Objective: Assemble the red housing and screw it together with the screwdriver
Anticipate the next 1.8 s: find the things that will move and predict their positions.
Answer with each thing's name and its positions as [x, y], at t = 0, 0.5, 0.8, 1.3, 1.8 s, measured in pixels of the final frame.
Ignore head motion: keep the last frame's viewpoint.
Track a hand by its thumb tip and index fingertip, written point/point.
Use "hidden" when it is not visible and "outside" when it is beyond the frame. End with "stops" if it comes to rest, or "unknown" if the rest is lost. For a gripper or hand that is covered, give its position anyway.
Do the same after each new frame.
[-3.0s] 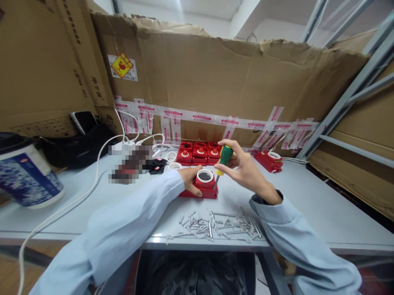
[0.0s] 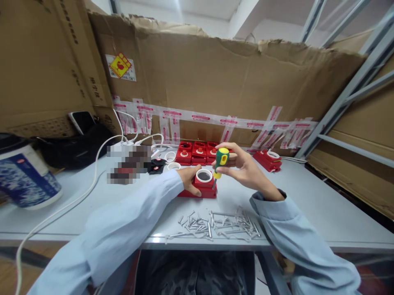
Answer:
green and yellow screwdriver: [220, 162] [222, 160] [221, 161] [224, 158] [228, 151]
right hand: [217, 169]/[217, 149] [220, 168]/[219, 146] [214, 170]/[221, 149] [217, 162]/[226, 145] [224, 153]/[230, 137]

